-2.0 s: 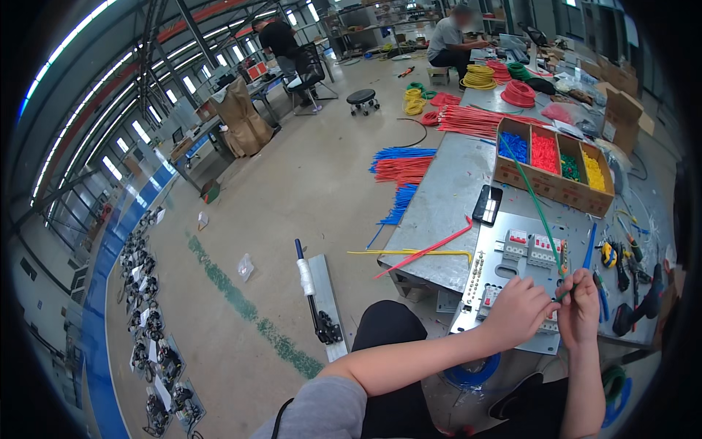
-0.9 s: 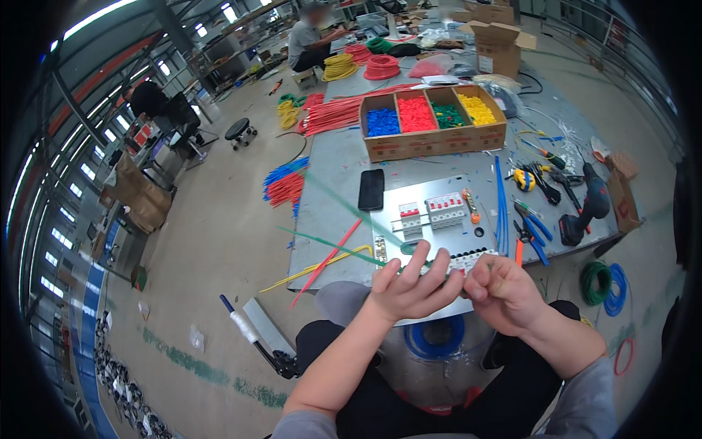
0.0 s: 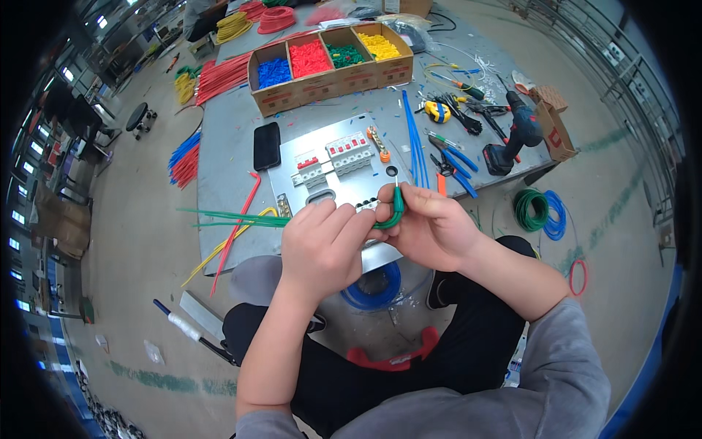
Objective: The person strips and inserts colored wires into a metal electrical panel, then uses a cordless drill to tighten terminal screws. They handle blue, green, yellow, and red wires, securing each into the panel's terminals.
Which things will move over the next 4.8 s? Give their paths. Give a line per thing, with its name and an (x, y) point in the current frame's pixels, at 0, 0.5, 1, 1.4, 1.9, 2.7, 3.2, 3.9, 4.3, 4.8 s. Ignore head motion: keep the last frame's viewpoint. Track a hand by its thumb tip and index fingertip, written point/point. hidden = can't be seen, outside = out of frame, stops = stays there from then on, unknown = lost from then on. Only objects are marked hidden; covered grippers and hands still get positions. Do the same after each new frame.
bundle of green wires: (285, 222) (288, 221) (230, 237) (224, 232) (230, 229) (239, 224) stops
bundle of blue wires: (415, 140) (415, 140) (415, 140) (415, 140) (415, 140) (415, 140) (417, 142) (421, 96) (400, 82) (347, 207)
left hand: (375, 228)/(368, 219) (385, 230)/(370, 215) (272, 216)/(277, 200) (261, 207)/(267, 195) (259, 221)/(263, 209) (281, 203)/(271, 187) (310, 186)/(305, 193) unknown
right hand: (409, 181)/(380, 194) (411, 186)/(381, 196) (582, 324)/outside (597, 342)/(484, 424) (611, 285)/(496, 419) (441, 161)/(437, 157) (415, 162)/(428, 163) (435, 136)/(437, 140) (443, 160)/(442, 167) (446, 218)/(453, 217)

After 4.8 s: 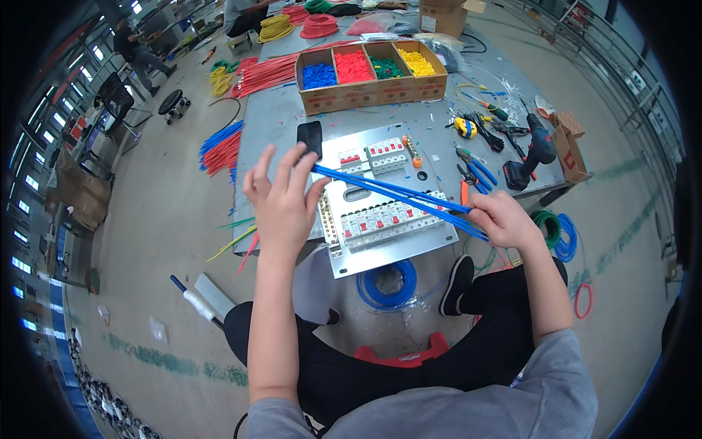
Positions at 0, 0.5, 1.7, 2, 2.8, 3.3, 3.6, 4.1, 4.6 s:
bundle of blue wires: (393, 192) (436, 213) (435, 152) (430, 156) (424, 148) (387, 168) (421, 162) (418, 179) (416, 176)
left hand: (324, 184)/(312, 154) (360, 220)/(344, 219) (392, 201)/(394, 230) (373, 181)/(379, 208) (380, 181)/(391, 200) (358, 178)/(371, 197) (380, 183)/(388, 209) (398, 191)/(401, 219) (392, 187)/(400, 207)
right hand: (468, 214)/(474, 215) (576, 149)/(566, 153) (424, 182)/(423, 180) (427, 172)/(427, 175) (404, 211)/(405, 185) (390, 214)/(388, 183) (417, 173)/(410, 163) (422, 172)/(415, 171) (417, 179)/(410, 169)

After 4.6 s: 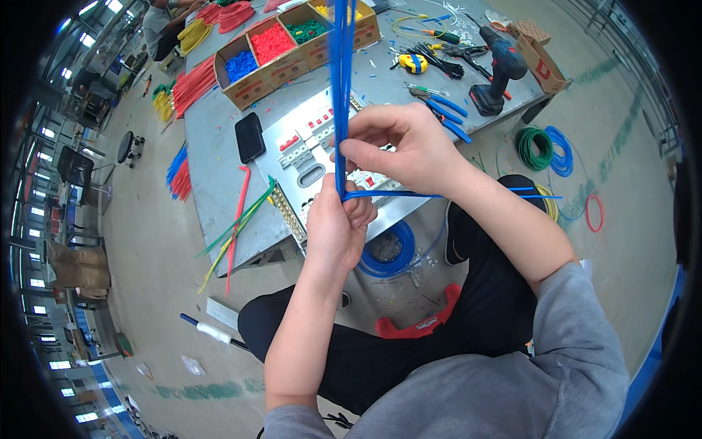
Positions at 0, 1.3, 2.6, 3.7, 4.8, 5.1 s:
bundle of blue wires: (346, 148) (389, 175) (359, 136) (406, 143) (392, 163) (389, 177)
left hand: (332, 165)/(347, 186) (311, 167)/(324, 173) (313, 166)/(332, 191) (328, 161)/(347, 174) (311, 167)/(319, 190) (300, 173)/(309, 188)
right hand: (347, 152)/(337, 141) (356, 197)/(344, 175) (331, 157)/(337, 150) (354, 174)/(346, 162) (357, 177)/(347, 174) (361, 189)/(333, 176)

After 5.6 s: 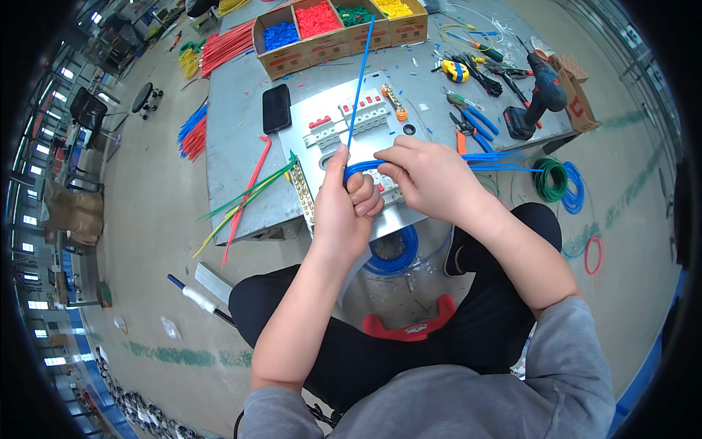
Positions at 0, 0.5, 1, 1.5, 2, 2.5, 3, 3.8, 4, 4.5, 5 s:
bundle of blue wires: (422, 162) (430, 178) (420, 173) (423, 210) (426, 210) (488, 127) (514, 153) (542, 109) (539, 94) (487, 89) (419, 87)
metal electrical panel with breakers: (363, 153) (363, 153) (363, 153) (363, 153) (363, 153) (363, 153) (371, 155) (387, 163) (384, 156) (378, 151) (371, 158)
left hand: (338, 148)/(339, 195) (357, 153)/(363, 187) (333, 157)/(334, 201) (375, 202)/(351, 221) (376, 181)/(365, 210) (400, 169)/(395, 154) (397, 204)/(375, 166) (400, 233)/(382, 197) (399, 231)/(381, 193) (423, 218)/(397, 185) (425, 217)/(400, 183)
right hand: (389, 171)/(381, 158) (383, 177)/(376, 150) (379, 189)/(371, 170) (390, 225)/(405, 216) (400, 215)/(400, 211) (483, 103)/(473, 129) (537, 70)/(532, 75) (563, 60)/(545, 57) (558, 55)/(531, 47) (441, 122)/(427, 101) (371, 94)/(359, 88)

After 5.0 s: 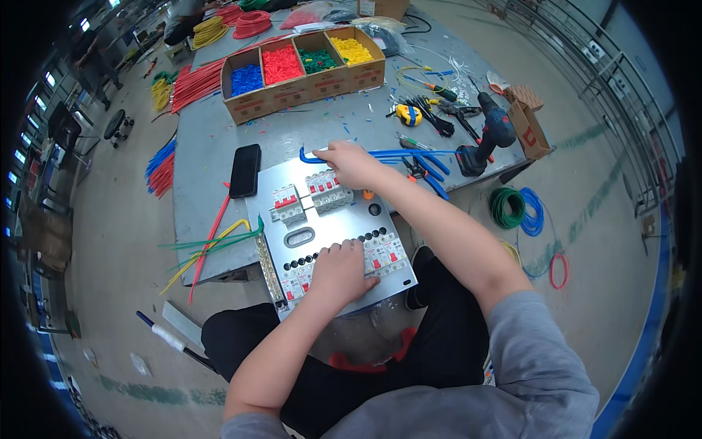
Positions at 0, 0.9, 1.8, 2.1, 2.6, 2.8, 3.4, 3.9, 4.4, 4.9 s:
left hand: (375, 280)/(353, 250) (372, 276)/(354, 248) (369, 274)/(351, 246) (368, 275)/(352, 247) (368, 274)/(351, 246) (368, 274)/(352, 246) (366, 275)/(348, 244) (349, 214)/(351, 221) (325, 208)/(324, 225) (373, 264)/(354, 254)
right hand: (328, 164)/(317, 156) (368, 185)/(379, 186) (369, 189)/(367, 171) (371, 188)/(366, 170) (369, 190)/(364, 173) (368, 191)/(365, 174) (371, 190)/(371, 184) (362, 190)/(359, 186) (386, 139)/(389, 131) (445, 98)/(456, 97)

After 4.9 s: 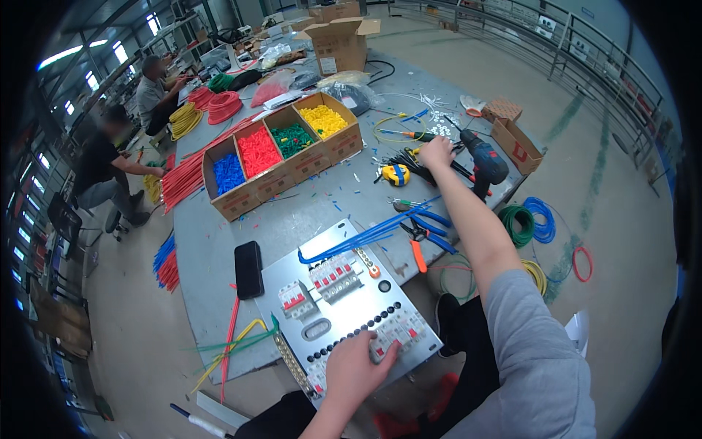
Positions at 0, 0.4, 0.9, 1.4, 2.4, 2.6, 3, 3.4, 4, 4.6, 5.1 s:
bundle of blue wires: (363, 236) (363, 236) (363, 236) (363, 236) (363, 236) (363, 236) (363, 236) (369, 231) (408, 212) (517, 233) (563, 313)
metal electrical panel with breakers: (347, 311) (347, 311) (347, 311) (347, 311) (347, 311) (347, 311) (347, 311) (349, 312) (352, 309) (343, 315) (366, 346)
left hand: (394, 347)/(373, 340) (357, 345)/(348, 342) (344, 342)/(340, 343) (348, 338)/(343, 341) (324, 308)/(336, 313) (331, 314)/(348, 309) (325, 306)/(328, 327) (394, 342)/(365, 342) (404, 369)/(410, 376) (392, 369)/(391, 386) (417, 399)/(414, 417)
right hand: (427, 145)/(438, 139) (433, 130)/(438, 131) (446, 134)/(448, 134) (436, 132)/(441, 131) (350, 228)/(347, 234) (335, 307)/(331, 305) (375, 239)/(364, 212) (371, 238)/(370, 231) (391, 174)/(410, 206) (525, 166)/(504, 201) (584, 250)/(565, 274)

